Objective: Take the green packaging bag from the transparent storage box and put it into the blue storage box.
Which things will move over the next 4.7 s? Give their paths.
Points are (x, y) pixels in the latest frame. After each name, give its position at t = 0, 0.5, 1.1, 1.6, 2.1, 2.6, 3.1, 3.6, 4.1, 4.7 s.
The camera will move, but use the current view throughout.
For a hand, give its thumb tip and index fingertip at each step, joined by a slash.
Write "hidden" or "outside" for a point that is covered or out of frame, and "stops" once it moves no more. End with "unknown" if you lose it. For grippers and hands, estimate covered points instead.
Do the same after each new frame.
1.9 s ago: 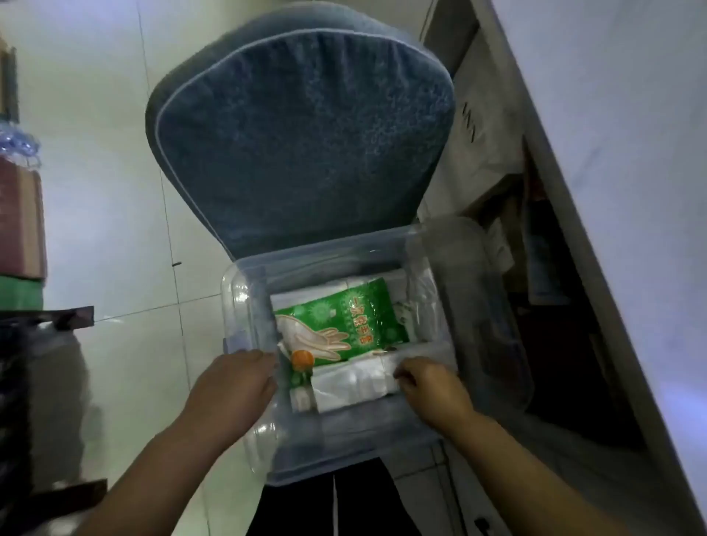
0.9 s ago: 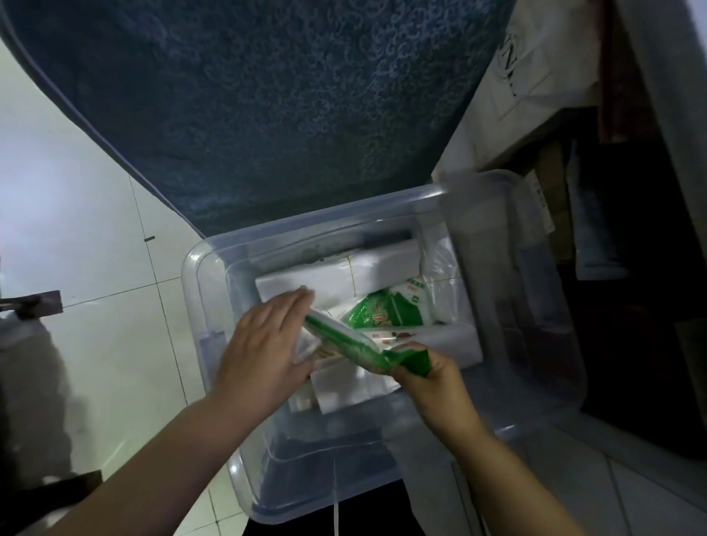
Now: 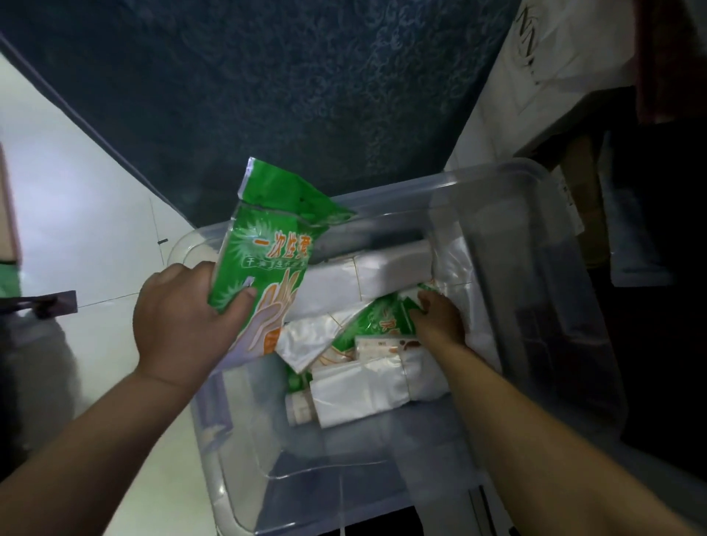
green glove packet: (271, 260) (274, 266) (383, 292) hidden hidden hidden hidden hidden hidden hidden
green glove packet: (376, 320) (366, 331) hidden hidden hidden hidden hidden hidden hidden hidden
left hand: (247, 286)/(216, 304) (250, 290)/(221, 302) (322, 337)/(326, 290) unknown
right hand: (418, 304)/(417, 292) (455, 318)/(443, 309) unknown

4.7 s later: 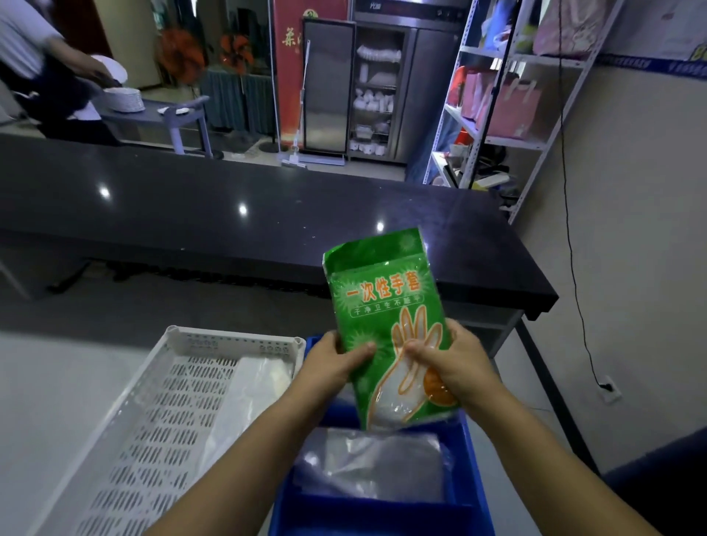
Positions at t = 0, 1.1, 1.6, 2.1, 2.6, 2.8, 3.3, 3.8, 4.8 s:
green glove packet: (359, 326) (450, 328) (369, 330) (354, 364) (354, 362) (349, 362) (374, 337) stops
green glove packet: (390, 329) (453, 334) (371, 336) (365, 373) (365, 373) (367, 370) (370, 358) stops
folded clear plastic gloves: hidden (397, 393) (380, 427) (382, 441) (391, 439) (385, 442) (379, 420) (387, 374) (381, 395)
left hand: (371, 347)/(365, 339) (368, 394)/(368, 390) (323, 476)/(341, 449) (314, 466)/(327, 467) (325, 483)/(339, 464) (323, 487)/(338, 465) (342, 461)/(355, 436) (345, 411)/(350, 384) (341, 384)/(346, 376)
right hand: (403, 351)/(414, 334) (470, 349)/(490, 337) (395, 347)/(407, 327) (388, 375)/(379, 350) (377, 381)/(368, 348) (394, 376)/(374, 336) (375, 412)/(360, 351) (410, 371)/(416, 373) (406, 385)/(403, 370)

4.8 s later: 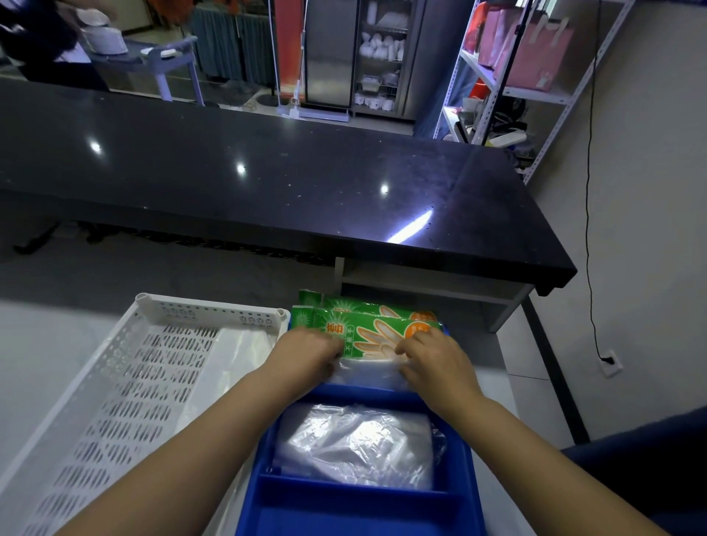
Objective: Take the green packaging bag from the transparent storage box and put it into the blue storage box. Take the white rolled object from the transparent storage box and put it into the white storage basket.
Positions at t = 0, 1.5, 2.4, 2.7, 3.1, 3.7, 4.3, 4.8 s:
folded clear plastic gloves: (370, 372) (342, 376) stops
left hand: (326, 361)/(332, 353) (287, 404)/(288, 410) outside unknown
right hand: (397, 364)/(395, 348) (402, 403)/(402, 411) outside outside outside outside outside outside

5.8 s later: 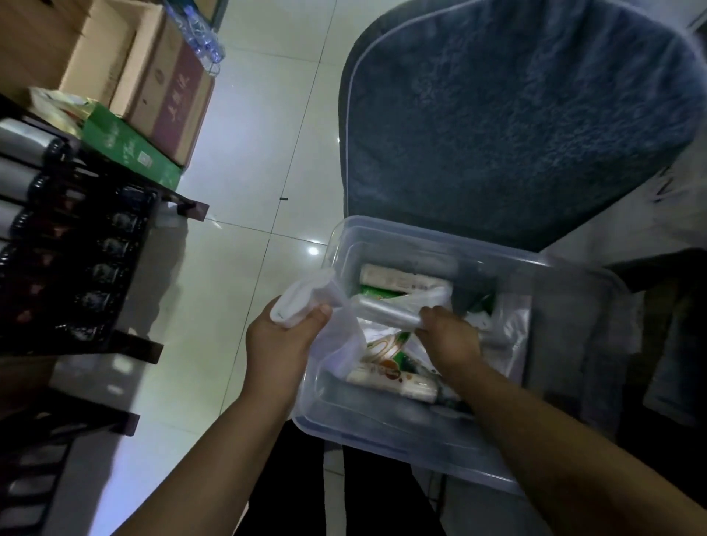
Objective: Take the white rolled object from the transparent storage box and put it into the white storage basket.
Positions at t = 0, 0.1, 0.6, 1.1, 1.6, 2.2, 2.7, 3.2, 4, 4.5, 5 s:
banded white bag bundle: (326, 323) (329, 326) (389, 379) hidden hidden hidden hidden hidden hidden hidden hidden
banded white bag bundle: (409, 318) (416, 314) (570, 424) hidden hidden hidden hidden hidden hidden hidden hidden
left hand: (326, 308)/(319, 297) (331, 305)/(320, 295) (404, 302)/(353, 270) unknown
right hand: (417, 325)/(421, 319) (426, 329)/(434, 324) (581, 426)/(595, 432) unknown

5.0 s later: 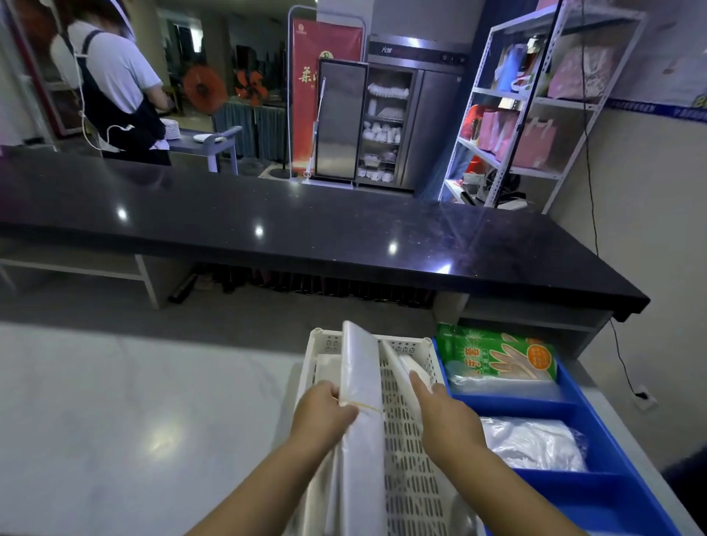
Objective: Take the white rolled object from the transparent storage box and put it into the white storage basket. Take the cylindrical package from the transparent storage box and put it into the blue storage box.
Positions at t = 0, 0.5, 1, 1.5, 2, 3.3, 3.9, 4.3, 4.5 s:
banded white bag bundle: (362, 414) (395, 436) (389, 439) (403, 431) stops
loose flat white plastic bags: (418, 409) (427, 409) (418, 410) (352, 435) (361, 448) hidden hidden hidden hidden
left hand: (350, 408)/(343, 406) (386, 433)/(380, 406) (400, 470)/(409, 432) (292, 406)/(305, 399) (376, 512)/(382, 435) unknown
right hand: (438, 423)/(413, 363) (441, 422)/(429, 370) (432, 422)/(415, 376) (334, 449)/(324, 401) (406, 398)/(400, 385) outside outside outside outside

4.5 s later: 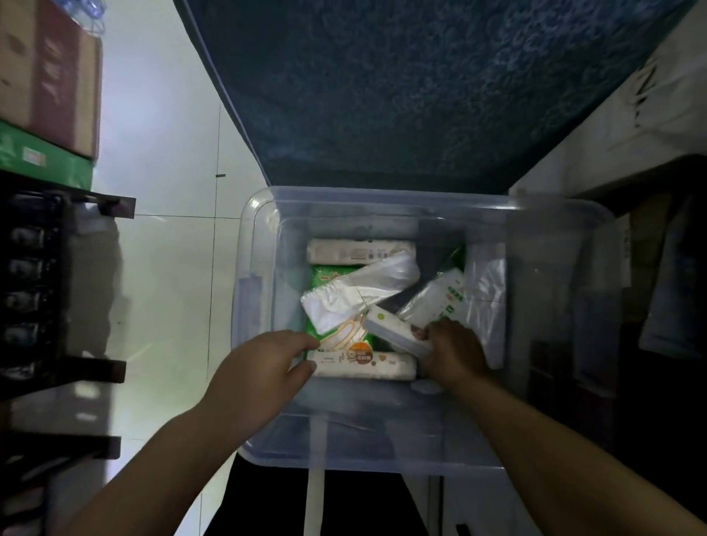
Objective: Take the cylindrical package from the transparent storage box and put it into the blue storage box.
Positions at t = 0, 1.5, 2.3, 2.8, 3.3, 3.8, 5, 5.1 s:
printed cylindrical package: (400, 333) (287, 289) hidden hidden hidden hidden hidden hidden
printed cylindrical package: (361, 364) (368, 357) outside outside outside outside stops
left hand: (312, 360)/(319, 339) (259, 327)/(248, 267) unknown
right hand: (419, 356)/(424, 335) (387, 378)/(396, 333) outside unknown

